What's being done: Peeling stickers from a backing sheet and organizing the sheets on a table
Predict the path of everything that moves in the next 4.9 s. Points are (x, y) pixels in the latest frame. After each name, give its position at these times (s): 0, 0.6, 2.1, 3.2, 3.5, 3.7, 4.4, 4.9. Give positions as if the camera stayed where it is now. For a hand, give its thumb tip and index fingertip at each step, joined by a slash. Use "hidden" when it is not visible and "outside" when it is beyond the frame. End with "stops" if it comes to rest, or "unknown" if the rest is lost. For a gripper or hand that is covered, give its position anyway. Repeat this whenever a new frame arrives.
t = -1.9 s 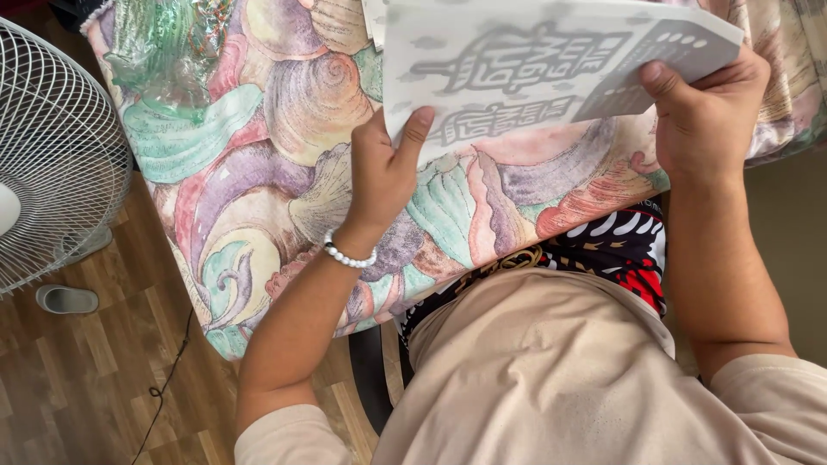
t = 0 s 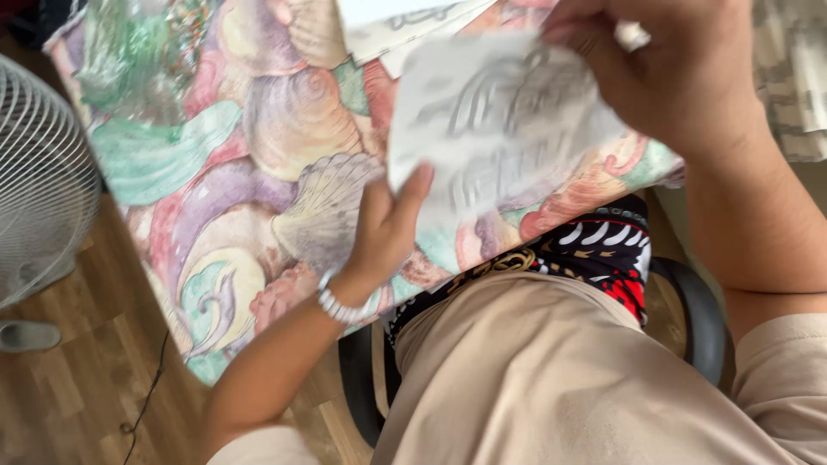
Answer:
white printed shawarma wrapper sheet: (504, 123) (486, 194) (494, 191) (488, 168) (481, 136) (484, 127) (477, 119) (471, 118)
left hand: (428, 175)/(411, 210) (405, 138)/(404, 129) (393, 142)/(397, 146) (407, 167)/(390, 134) (391, 174)/(398, 158) (376, 166)/(375, 137) (383, 169)/(380, 153) (375, 178)/(381, 157)
right hand: (562, 20)/(555, 47) (439, 121)/(451, 119) (535, 111)/(476, 121) (442, 96)/(447, 97) (599, 59)/(594, 64) (589, 104)/(602, 43) (544, 100)/(563, 71) (543, 111)/(555, 80)

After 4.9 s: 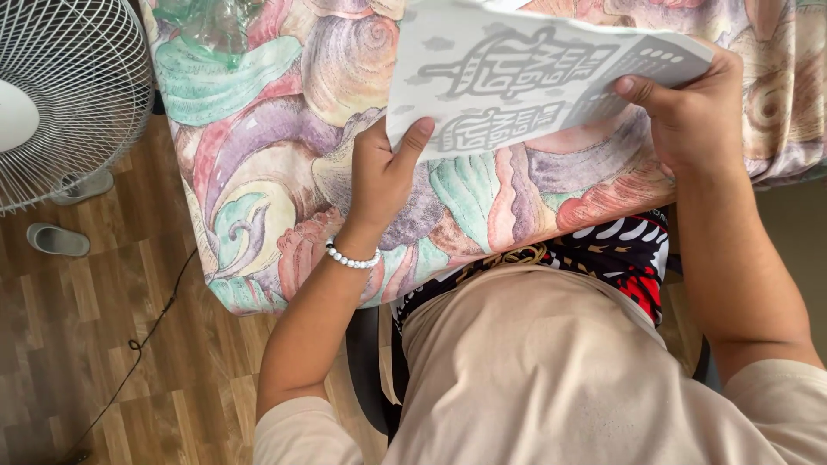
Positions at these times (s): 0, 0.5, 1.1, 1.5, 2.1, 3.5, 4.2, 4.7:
white printed shawarma wrapper sheet: (536, 80) (525, 83) (522, 166) (522, 159) (515, 162) (512, 159) (527, 164) (532, 158)
left hand: (428, 123)/(436, 105) (427, 128)/(436, 117) (427, 183)/(371, 127) (423, 106)/(426, 104) (390, 114)/(396, 131) (379, 119)/(382, 133) (451, 142)/(462, 97) (449, 140)/(479, 91)
right hand: (611, 87)/(631, 56) (564, 44)/outside (483, 74)/(487, 83) (466, 92)/(460, 99) (541, 74)/(507, 88) (559, 77)/(476, 97) (566, 80)/(521, 85) (604, 67)/(599, 76)

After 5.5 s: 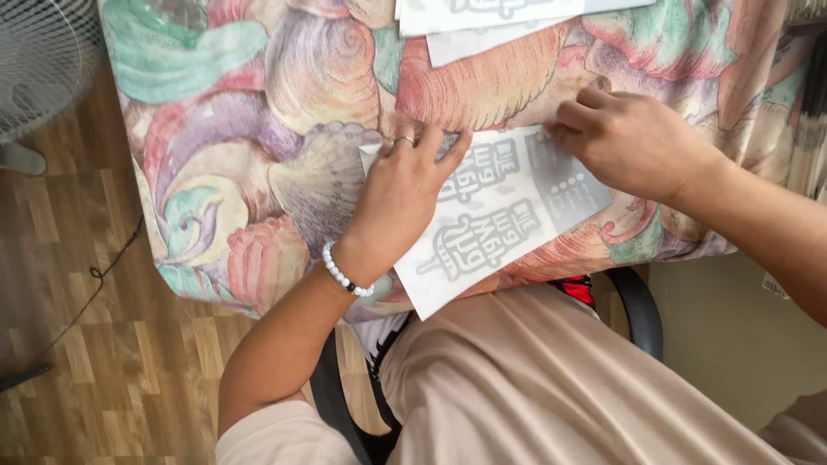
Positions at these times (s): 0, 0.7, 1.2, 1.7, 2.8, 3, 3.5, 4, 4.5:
white printed shawarma wrapper sheet: (488, 207) (471, 206) (478, 209) (476, 207) (543, 182) (538, 167) (490, 162) (523, 164) (537, 170)
left hand: (420, 170)/(464, 133) (440, 171)/(468, 132) (427, 165)/(456, 132) (477, 175)/(475, 118) (370, 231)/(389, 119) (423, 154)/(402, 87) (406, 141)/(409, 116) (418, 191)/(434, 184) (431, 213)/(434, 209)
right hand: (568, 135)/(558, 125) (503, 149)/(493, 138) (507, 149)/(502, 149) (569, 134)/(556, 131) (601, 146)/(627, 127) (537, 102)/(555, 89) (476, 127)/(481, 95) (457, 240)/(451, 224) (471, 214)/(469, 208)

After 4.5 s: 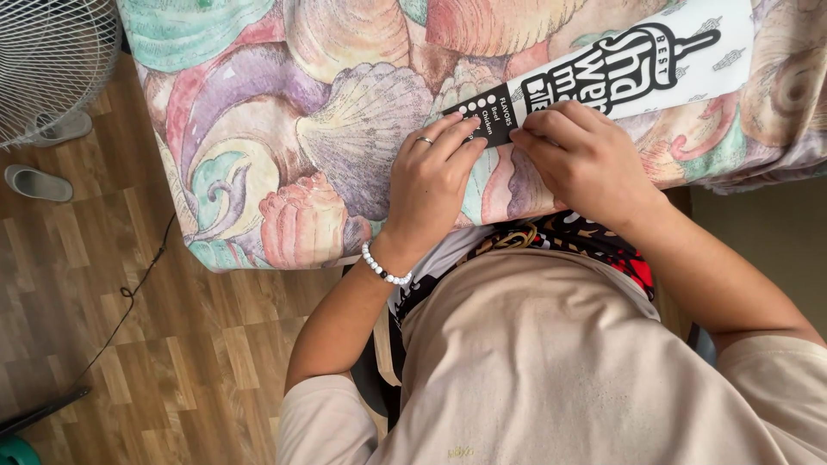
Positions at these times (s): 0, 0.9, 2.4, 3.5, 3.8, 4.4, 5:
white printed shawarma wrapper sheet: (601, 75) (583, 78) (600, 74) (590, 78) (590, 84) (588, 74) (585, 78)
left hand: (480, 147)/(482, 142) (469, 143)/(474, 144) (483, 140)/(489, 137) (486, 155)/(534, 120) (516, 139)/(525, 134) (495, 134)/(524, 115) (489, 148)/(559, 108)
right hand: (525, 140)/(521, 137) (526, 135)/(523, 137) (624, 96)/(609, 85) (574, 112)/(559, 116) (658, 111)/(634, 107) (651, 90)/(643, 95) (738, 8)/(719, 32)

